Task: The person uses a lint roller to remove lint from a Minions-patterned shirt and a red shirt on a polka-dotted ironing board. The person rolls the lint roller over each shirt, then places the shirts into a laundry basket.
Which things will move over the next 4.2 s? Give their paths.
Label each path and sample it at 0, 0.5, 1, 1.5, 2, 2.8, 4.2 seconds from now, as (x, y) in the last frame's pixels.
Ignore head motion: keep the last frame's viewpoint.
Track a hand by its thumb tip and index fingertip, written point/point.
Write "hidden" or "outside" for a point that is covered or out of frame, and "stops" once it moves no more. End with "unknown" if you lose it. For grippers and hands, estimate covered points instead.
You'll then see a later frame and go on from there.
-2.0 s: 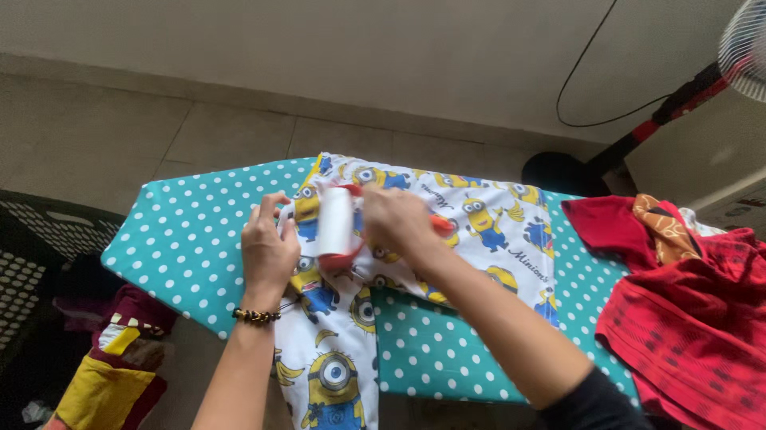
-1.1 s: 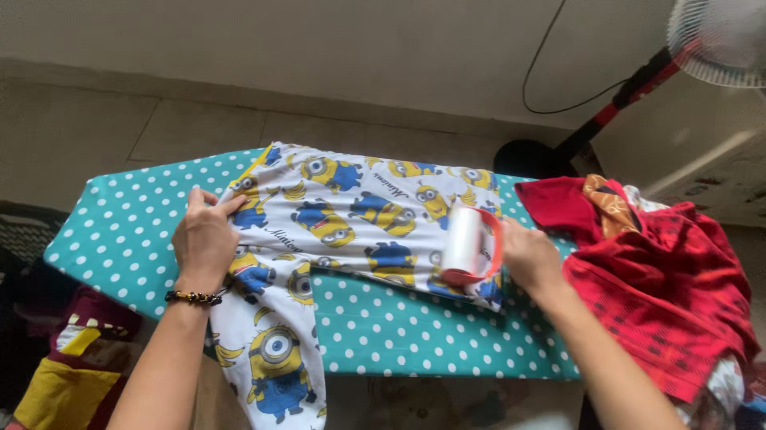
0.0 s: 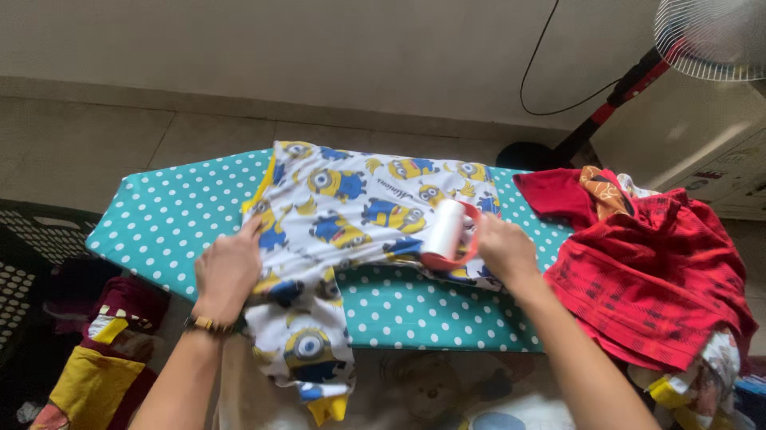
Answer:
orange-handled lint roller: (457, 235) (507, 175) (415, 204) (524, 212) (331, 174) (484, 200) (498, 200)
Minions-patterned shirt: (353, 221) (364, 231) (364, 241) (367, 235) (331, 254) (343, 256) (133, 292)
left hand: (257, 237)/(259, 221) (275, 218)/(256, 199) (276, 204)/(267, 179) (264, 224)/(271, 202) (237, 214)/(221, 187) (237, 216)/(216, 191) outside
right hand: (482, 226)/(486, 229) (529, 150)/(537, 161) (427, 178)/(428, 193) (542, 183)/(545, 197) (349, 154)/(349, 151) (506, 178)/(507, 191) (170, 352)/(150, 351)

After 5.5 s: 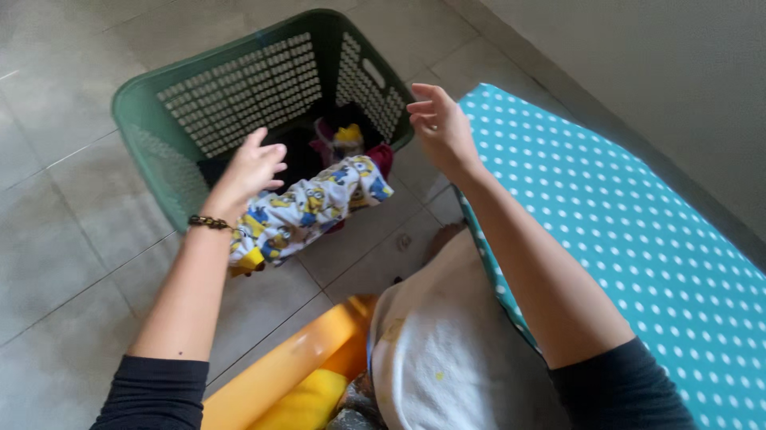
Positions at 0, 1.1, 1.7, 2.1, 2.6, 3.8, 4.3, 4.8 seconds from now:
left hand: (279, 148)/(261, 129) (660, 320)/(678, 287) outside outside outside outside outside outside
right hand: (415, 117)/(416, 86) (658, 342)/(691, 310) outside outside outside unknown

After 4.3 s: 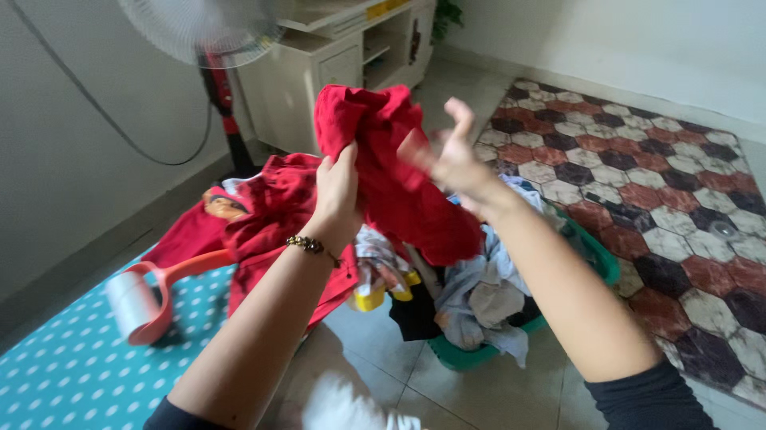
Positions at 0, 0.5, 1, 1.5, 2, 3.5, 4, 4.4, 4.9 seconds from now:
red Iron Man T-shirt: (389, 173) (254, 219) (157, 231) (66, 386) (81, 378) (61, 383) (64, 371) (90, 371) (66, 382)
left hand: (350, 143)/(359, 143) (86, 151)/(111, 155) outside outside outside outside outside outside outside
right hand: (411, 149)/(450, 107) (427, 107)/(426, 112) (349, 56)/(331, 70) (80, 198)/(87, 184) outside outside (9, 346)/(7, 324) (39, 353)/(36, 335) outside

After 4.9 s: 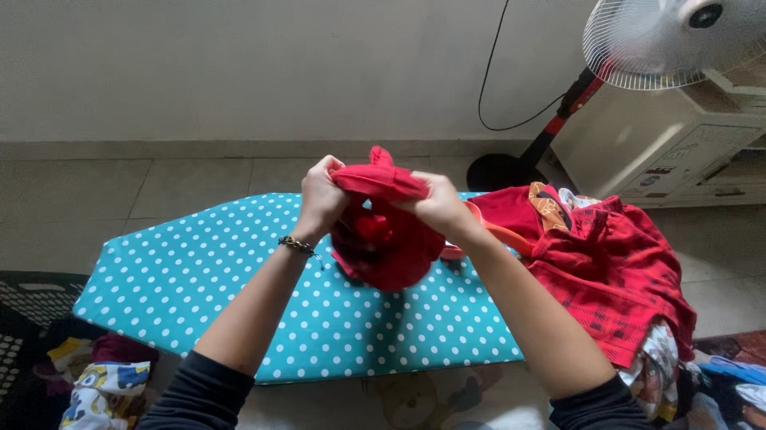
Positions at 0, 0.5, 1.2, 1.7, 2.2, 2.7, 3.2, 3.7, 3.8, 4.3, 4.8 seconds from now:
red Iron Man T-shirt: (383, 227) (389, 222) (396, 228) (372, 244) (382, 205) (371, 219) (387, 211) (397, 212) (387, 213) (381, 216) (396, 217)
left hand: (356, 176)/(347, 176) (371, 205)/(380, 196) (370, 195)/(388, 190) (382, 177)/(391, 195) (308, 211)/(304, 191) (365, 181)/(370, 155) (355, 164)/(356, 156) (369, 193)/(360, 170) (354, 180)/(351, 165) (364, 169)/(377, 166) (390, 214)/(405, 189)
right hand: (389, 206)/(383, 187) (419, 187)/(426, 177) (424, 191)/(403, 189) (405, 203)/(406, 207) (526, 105)/(546, 101) (395, 195)/(404, 158) (400, 174)/(395, 159) (407, 173)/(400, 165) (398, 185)/(394, 172) (407, 181)/(412, 152) (394, 195)/(391, 178)

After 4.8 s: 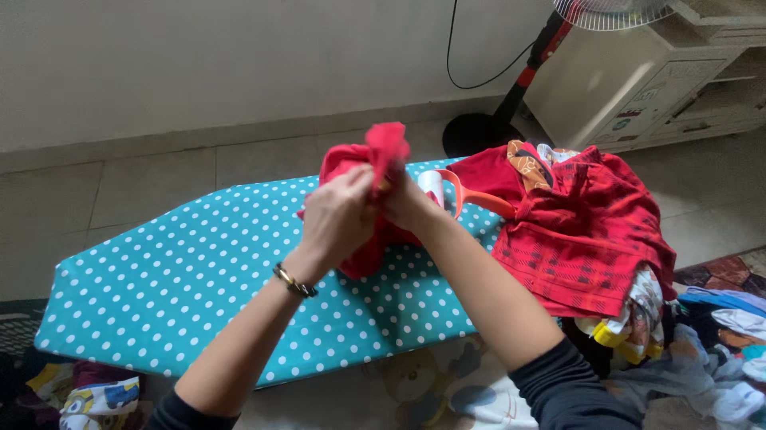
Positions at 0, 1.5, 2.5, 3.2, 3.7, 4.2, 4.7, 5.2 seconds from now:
red Iron Man T-shirt: (371, 203) (281, 199) (325, 184) (286, 145) (248, 164) (260, 227) (255, 248) (254, 219)
left hand: (363, 202)/(375, 174) (233, 131)/(230, 85) (240, 193)/(243, 190) (163, 157)/(169, 147) (108, 179)/(106, 170) (153, 293)/(151, 285) (145, 315)/(152, 309) (227, 239)/(213, 206)
right hand: (366, 180)/(361, 163) (256, 131)/(246, 92) (397, 129)/(388, 125) (400, 112)/(383, 105) (378, 160)/(365, 143) (386, 215)/(374, 208) (367, 239)/(358, 219) (316, 224)/(282, 209)

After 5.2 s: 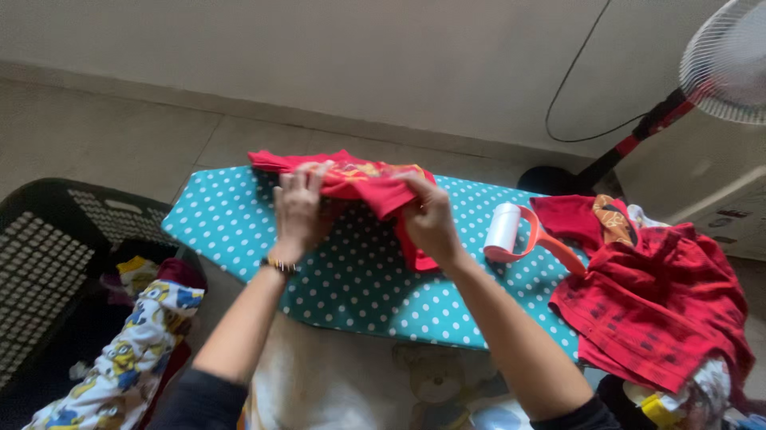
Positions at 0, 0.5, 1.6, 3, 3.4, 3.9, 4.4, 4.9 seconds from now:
orange-handled lint roller: (518, 233) (518, 233) (518, 233) (518, 233) (518, 233) (529, 239) (367, 203) (321, 203)
red Iron Man T-shirt: (359, 185) (402, 115) (359, 213) (402, 120) (366, 211) (367, 221) (350, 218) (358, 215)
left hand: (327, 197)/(328, 166) (310, 72)/(310, 60) (283, 298)/(270, 282) (269, 46)/(275, 63) (250, 209)/(258, 191) (264, 205)/(251, 182) (263, 210)/(266, 189) (258, 210)/(262, 185)
right hand: (413, 204)/(391, 182) (509, 67)/(494, 60) (474, 269)/(464, 257) (556, 99)/(551, 101) (480, 279)/(479, 273) (549, 218)/(558, 231) (395, 185)/(401, 188) (348, 185)/(359, 194)

